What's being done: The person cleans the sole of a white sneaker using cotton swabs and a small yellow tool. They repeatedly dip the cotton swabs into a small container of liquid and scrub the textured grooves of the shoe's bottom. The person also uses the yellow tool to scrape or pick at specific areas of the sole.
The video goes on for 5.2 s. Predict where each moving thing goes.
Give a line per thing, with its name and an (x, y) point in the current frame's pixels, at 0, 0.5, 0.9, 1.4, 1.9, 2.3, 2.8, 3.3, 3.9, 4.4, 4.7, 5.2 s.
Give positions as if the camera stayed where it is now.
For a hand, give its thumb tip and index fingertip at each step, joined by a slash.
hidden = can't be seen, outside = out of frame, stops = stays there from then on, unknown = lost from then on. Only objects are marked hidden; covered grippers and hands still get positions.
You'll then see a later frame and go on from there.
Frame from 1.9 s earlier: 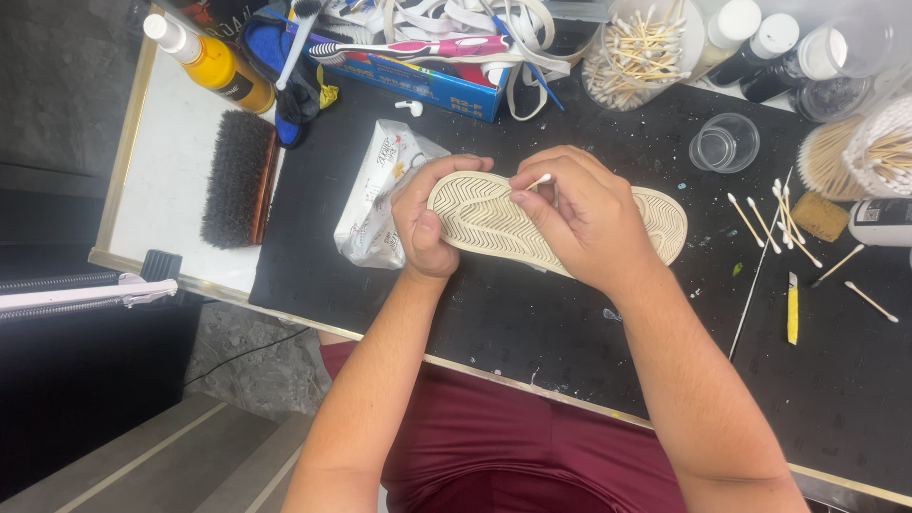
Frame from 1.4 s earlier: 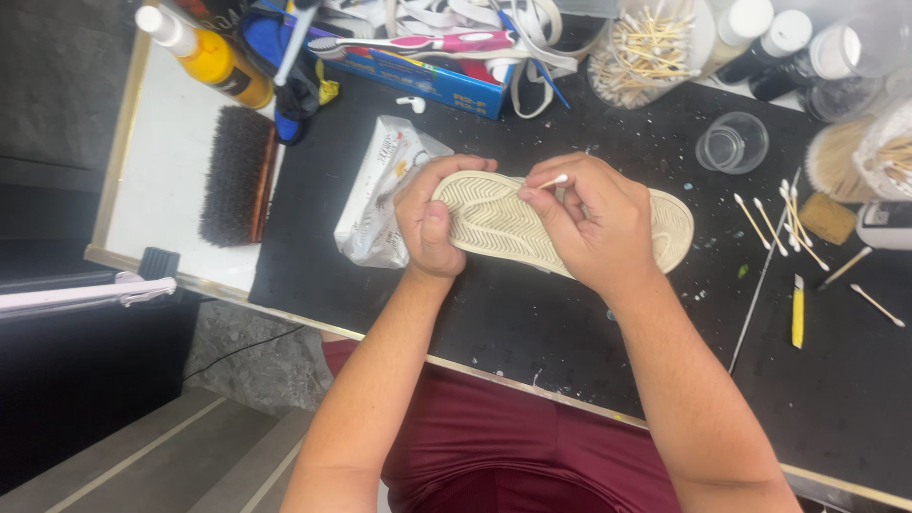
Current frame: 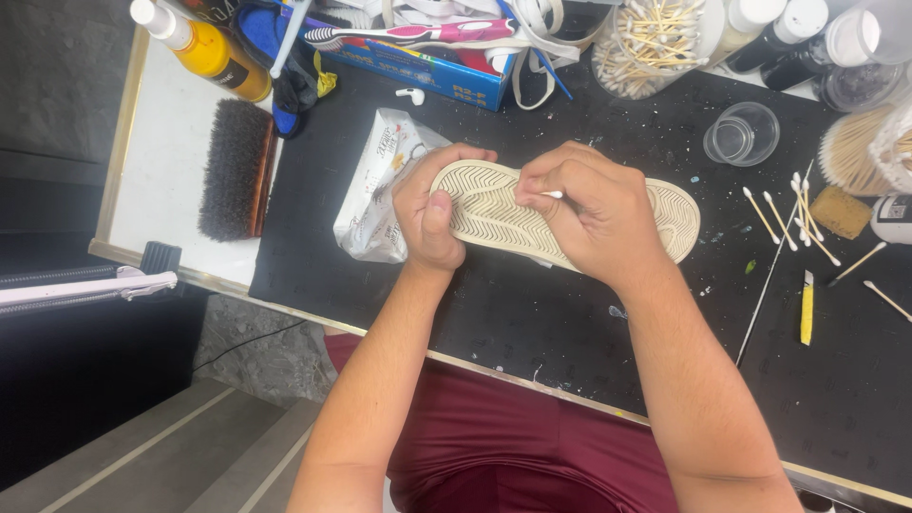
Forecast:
wooden cotton swab: (543, 195) (572, 190) (764, 127) (686, 147) (545, 172) (524, 188) (535, 206) (529, 200) (549, 203) (532, 205) (522, 212) (514, 218)
right hand: (521, 196)/(533, 195) (556, 185)/(569, 182) (747, 141)/(755, 134) (667, 148)/(677, 146) (520, 178)/(534, 172) (510, 191)/(514, 187) (522, 207)/(525, 204) (517, 199)/(520, 199) (525, 208)/(536, 206) (532, 205)/(535, 197) (522, 218)/(524, 208) (520, 223)/(523, 212)

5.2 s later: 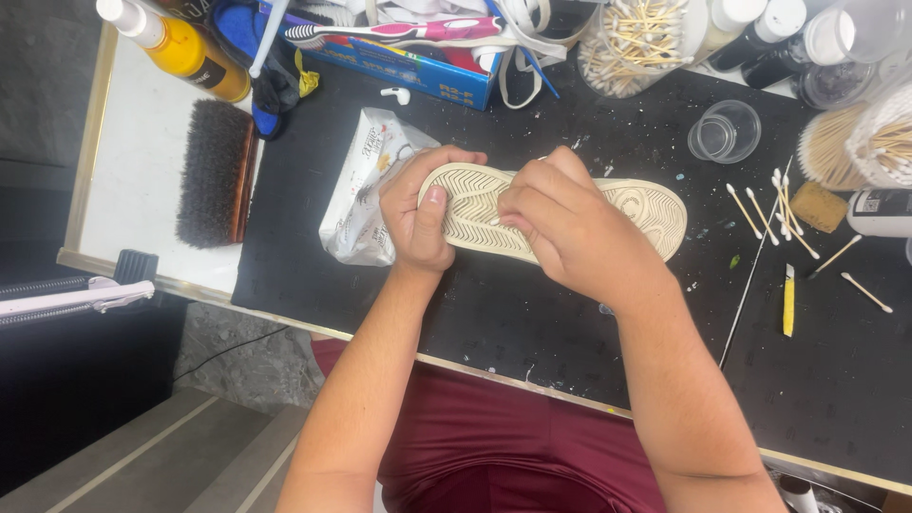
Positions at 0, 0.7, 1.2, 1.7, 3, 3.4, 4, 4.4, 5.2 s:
wooden cotton swab: (503, 219) (519, 206) (538, 180) (528, 177) (536, 180) (532, 180) (533, 180) (507, 190) (516, 206)
right hand: (509, 225)/(512, 214) (517, 212)/(516, 204) (534, 187)/(538, 176) (532, 179)/(531, 171) (532, 181)/(528, 175) (524, 185)/(521, 181) (522, 184)/(520, 177) (521, 192)/(512, 184) (531, 200)/(520, 195)

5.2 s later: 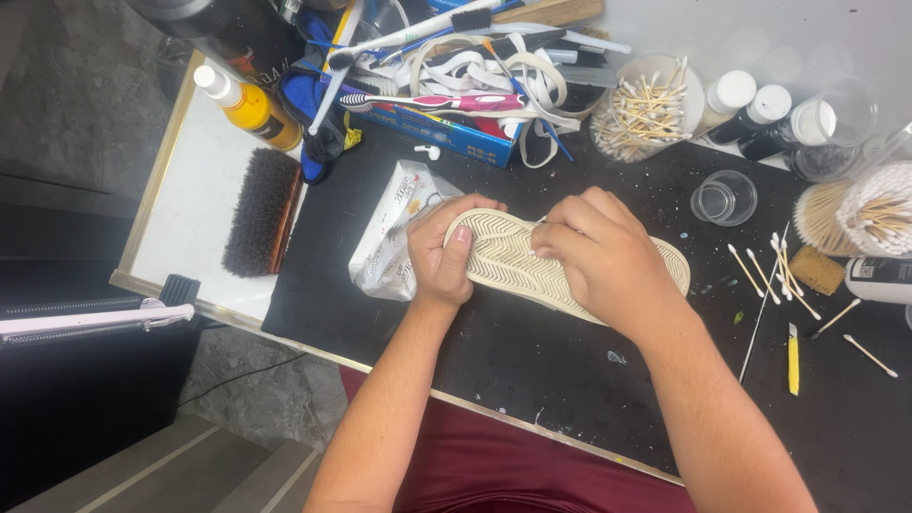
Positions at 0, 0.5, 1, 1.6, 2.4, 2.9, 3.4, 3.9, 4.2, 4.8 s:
wooden cotton swab: (537, 254) (537, 256) (538, 255) (525, 262) (751, 213) (724, 208) (549, 233) (544, 230) (536, 234) (548, 220)
right hand: (550, 249)/(541, 244) (545, 252)/(539, 247) (544, 254)/(540, 250) (533, 263)/(529, 261) (752, 217)/(762, 219) (709, 212)/(712, 210) (547, 239)/(551, 232) (543, 236)/(546, 229) (537, 238)/(542, 233) (524, 229)/(553, 177)

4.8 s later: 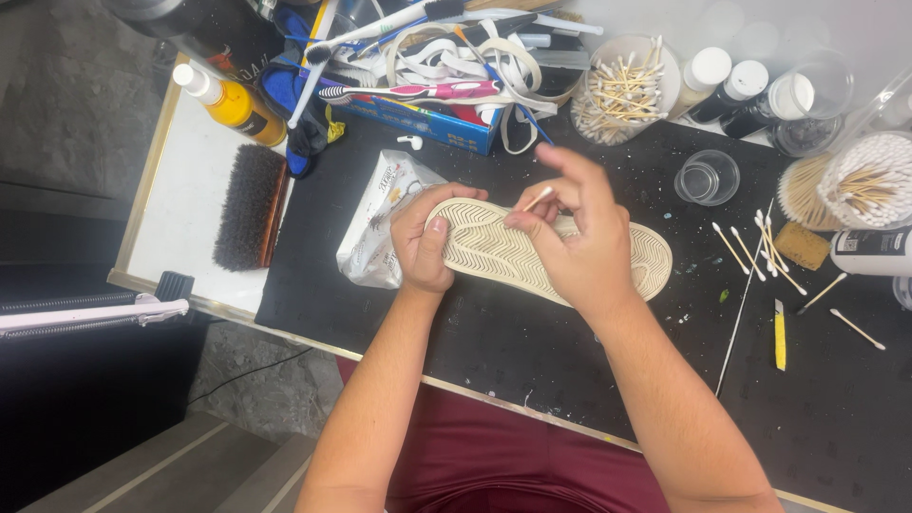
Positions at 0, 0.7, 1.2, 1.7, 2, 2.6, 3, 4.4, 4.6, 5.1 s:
wooden cotton swab: (533, 204) (509, 200) (517, 211) (516, 217) (522, 238) (518, 245) (525, 240) (520, 247) (519, 247) (535, 247)
right hand: (511, 214)/(536, 161) (505, 218)/(502, 184) (517, 219)/(513, 198) (521, 224)/(517, 207) (531, 234)/(531, 227) (521, 248)/(530, 248) (524, 246)/(529, 234) (523, 252)/(527, 244) (521, 254)/(525, 247) (544, 253)/(546, 244)

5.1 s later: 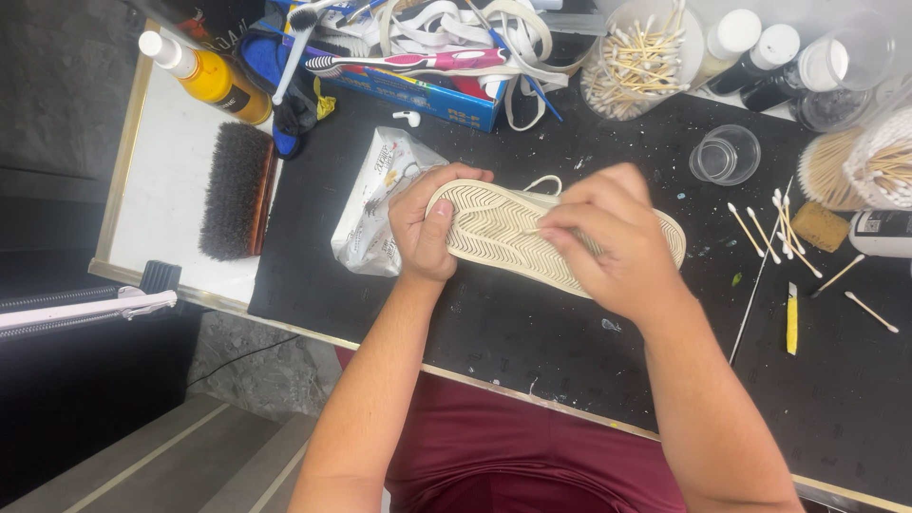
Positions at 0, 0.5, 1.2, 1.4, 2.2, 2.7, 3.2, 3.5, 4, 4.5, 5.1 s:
wooden cotton swab: (540, 232) (739, 264) (805, 219) (813, 207) hidden hidden (757, 205) stops
wooden cotton swab: (745, 229) (745, 229) (745, 229) (745, 229) (753, 172) (726, 165) (554, 181) (554, 184) (548, 183) (521, 192) (526, 182)
right hand: (549, 236)/(552, 227) (732, 238)/(733, 235) (784, 215)/(792, 215) (795, 208)/(813, 207) (758, 195)/(770, 197) (723, 179)/(735, 181) (549, 187)/(553, 175) (548, 189)/(554, 176) (539, 190)/(546, 178) (513, 198)/(516, 188) (519, 187)/(520, 181)

